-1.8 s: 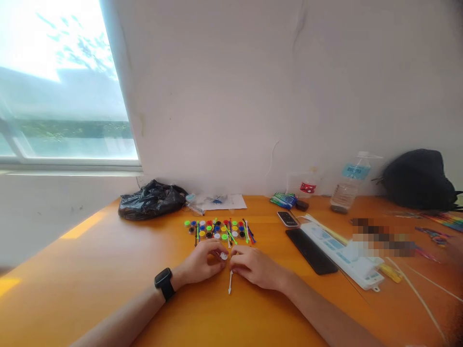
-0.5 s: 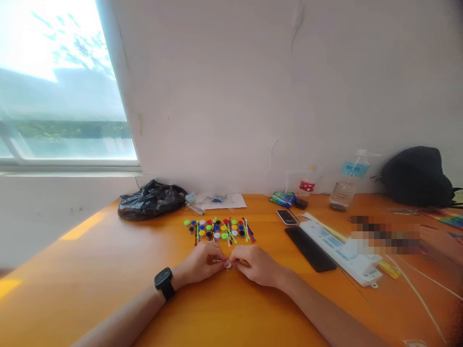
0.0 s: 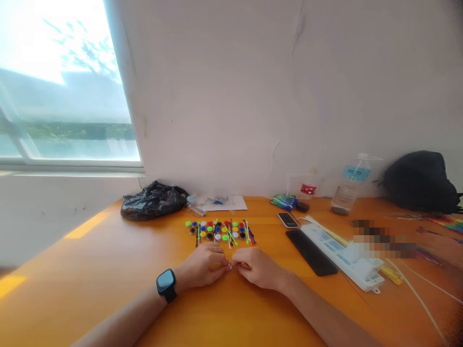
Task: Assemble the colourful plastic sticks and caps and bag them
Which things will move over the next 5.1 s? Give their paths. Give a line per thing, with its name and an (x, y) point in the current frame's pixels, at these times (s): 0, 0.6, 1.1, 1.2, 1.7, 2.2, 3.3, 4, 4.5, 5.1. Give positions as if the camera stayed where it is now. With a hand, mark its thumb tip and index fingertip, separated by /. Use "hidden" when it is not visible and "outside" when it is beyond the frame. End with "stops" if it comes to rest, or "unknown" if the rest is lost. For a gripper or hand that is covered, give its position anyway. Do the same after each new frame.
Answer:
white plastic stick: (229, 265) (229, 265) (229, 265) (232, 264) (236, 269) (230, 271) (261, 259) (272, 266) (275, 243) hidden
white plastic cap: (229, 267) (228, 267) (228, 266) (228, 265) (231, 268) (231, 269) (260, 259) (269, 250) (275, 243) hidden
yellow stick with cap: hidden hidden hidden (268, 281) (268, 281) (250, 286) (275, 287) (277, 274) (281, 261) hidden
red stick with cap: hidden hidden hidden (252, 257) (252, 257) (242, 278) (272, 283) (273, 263) hidden hidden
left hand: (229, 266)/(223, 273) (230, 270)/(222, 276) (231, 270)/(228, 271) (230, 270)/(227, 271) (231, 271)/(233, 272) (229, 274)/(231, 270) (193, 231)/(198, 228) (193, 232)/(198, 229) (192, 232)/(197, 229) (195, 236)/(195, 239)
right hand: (240, 267)/(235, 272) (239, 269)/(237, 276) (238, 266)/(238, 272) (243, 250)/(243, 255) (249, 275)/(249, 263) (232, 274)/(240, 268) (267, 271)/(258, 269) (279, 289)/(271, 273) (278, 250)/(271, 248) (255, 245)/(253, 247)

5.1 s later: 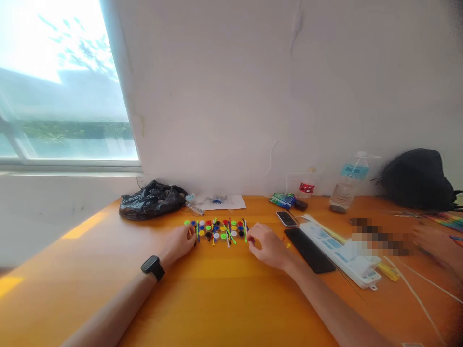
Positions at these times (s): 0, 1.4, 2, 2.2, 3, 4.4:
black plastic stick: (195, 241) (230, 251) (225, 257) (228, 259) (233, 260) (233, 263)
left hand: (193, 235)/(193, 239) (223, 256)/(232, 253) (230, 267)/(232, 253) (228, 263)/(229, 262) (228, 266)/(222, 274) (228, 267)/(227, 273)
right hand: (253, 243)/(251, 246) (238, 249)/(230, 252) (235, 258)/(234, 258) (234, 259)/(233, 260) (237, 265)/(236, 264) (236, 264)/(236, 265)

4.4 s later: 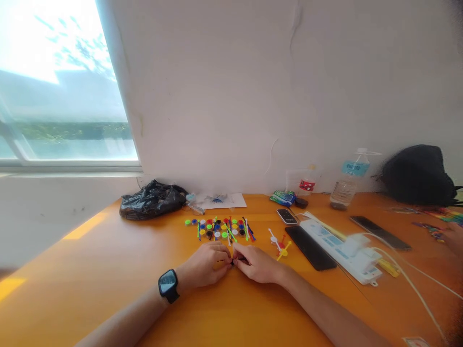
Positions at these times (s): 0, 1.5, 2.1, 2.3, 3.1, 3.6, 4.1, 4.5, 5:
black plastic stick: (234, 261) (227, 254) (230, 254) (231, 254) (232, 254) (232, 253) (235, 254) hidden hidden
green plastic stick: (198, 229) (198, 229) (198, 228) (198, 228) (190, 219) (193, 221) (215, 238) (239, 258) (228, 260)
green plastic cap: (187, 222) hidden hidden hidden hidden hidden hidden hidden (227, 260)
left hand: (229, 265)/(228, 271) (202, 229)/(207, 226) (195, 230)/(199, 231) (195, 229)/(198, 231) (188, 223)/(187, 225) (190, 223)/(189, 225) (193, 225)/(192, 230) (233, 264)/(233, 269) (234, 264)/(235, 263)
right hand: (238, 262)/(238, 263) (234, 271)/(230, 266) (236, 270)/(234, 267) (236, 270)/(234, 267) (236, 270)/(234, 266) (236, 271)/(233, 266) (238, 267)/(239, 266) (251, 259)/(256, 263) (237, 260)/(239, 264)

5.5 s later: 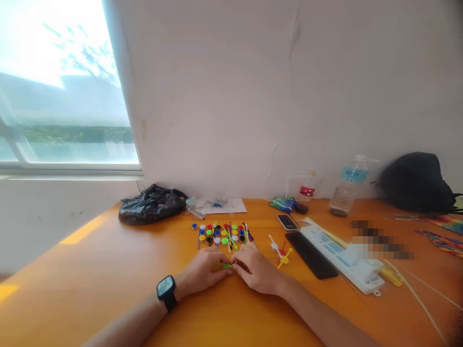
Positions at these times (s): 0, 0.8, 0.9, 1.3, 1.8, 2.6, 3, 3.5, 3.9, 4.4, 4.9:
green plastic stick: (226, 266) (226, 267) (226, 265) (227, 265) (228, 265) (233, 267) (234, 268) (228, 268) (229, 266) (265, 243) hidden
green plastic cap: (228, 267) (232, 269) (233, 267) (234, 267) (235, 266) (233, 268) (234, 269) (233, 267) (234, 267) (266, 244) hidden
blue plastic cap: (194, 227) (194, 227) (194, 227) (194, 227) (194, 227) (194, 227) (194, 227) (192, 230) (191, 233) stops
left hand: (231, 270)/(231, 267) (232, 269)/(232, 269) (232, 268)/(233, 269) (233, 267)/(234, 268) (233, 266)/(235, 267) (235, 283)/(237, 269) (235, 283)/(239, 267) (200, 230)/(206, 222) (193, 232)/(199, 226) (197, 236)/(196, 240) (192, 235)/(199, 233)
right hand: (236, 265)/(236, 270) (237, 264)/(235, 270) (238, 261)/(235, 267) (240, 261)/(238, 266) (240, 259)/(238, 265) (240, 261)/(238, 265) (241, 262)/(239, 268) (237, 271)/(235, 270) (236, 268)/(238, 267) (262, 237)/(266, 242) (253, 238)/(258, 246)

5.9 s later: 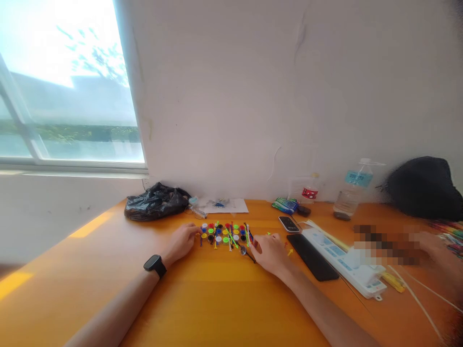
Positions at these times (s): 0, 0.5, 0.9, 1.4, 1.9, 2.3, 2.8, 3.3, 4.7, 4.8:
blue plastic stick: (201, 237) (194, 237) (204, 242) (218, 248) (235, 256) (229, 254) (228, 262) (233, 267) (229, 269) (232, 268)
blue plastic cap: hidden hidden hidden hidden (226, 261) (231, 269) stops
left hand: (192, 234)/(202, 236) (190, 227)/(192, 230) (190, 233)/(187, 240) (229, 262)/(226, 267) (230, 267)/(235, 256) (233, 270)/(235, 255) (230, 265)/(232, 266) (232, 268)/(230, 274) (229, 273)/(229, 272) (227, 274)/(233, 269)
right hand: (252, 242)/(256, 250) (252, 243)/(256, 250) (252, 240)/(256, 249) (237, 258)/(229, 256) (245, 250)/(242, 257) (239, 254)/(240, 263) (237, 263)/(237, 266) (240, 269)/(238, 271) (239, 259)/(238, 262) (246, 242)/(246, 249)

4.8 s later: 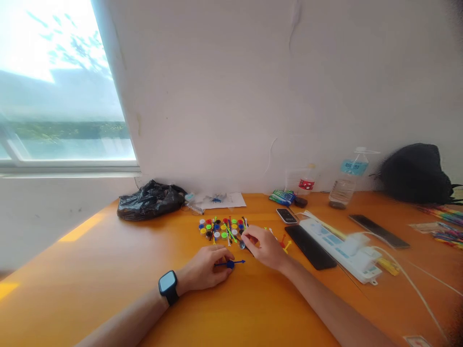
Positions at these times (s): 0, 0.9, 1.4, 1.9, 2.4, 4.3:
yellow stick with cap: (287, 248) (287, 248) (287, 248) (287, 248) hidden (273, 263)
red stick with cap: (281, 244) (281, 244) (281, 244) (281, 244) hidden (264, 247)
black plastic stick: hidden (250, 241) (245, 253) (239, 267) (238, 279) (233, 288)
black plastic cap: hidden (252, 240) (246, 251) (239, 263) (237, 276) (231, 280)
green plastic stick: (266, 236) (266, 236) (266, 236) (266, 236) (264, 238) (233, 269)
green plastic cap: (266, 239) (266, 239) (266, 239) (266, 239) (264, 239) (233, 270)
blue plastic stick: (231, 263) (227, 278) (227, 277) (228, 277) (226, 279) (221, 274)
blue plastic cap: (230, 264) (227, 276) (227, 277) (228, 275) hidden (222, 273)
left hand: (227, 270)/(232, 264) (229, 275)/(217, 277) (226, 274)/(216, 275) (231, 278)/(218, 277) (234, 276)/(233, 262) unknown
right hand: (244, 237)/(245, 244) (251, 243)/(253, 244) (245, 270)/(246, 268) (246, 268)/(243, 268) (256, 233)/(255, 232) (267, 254)/(267, 252)

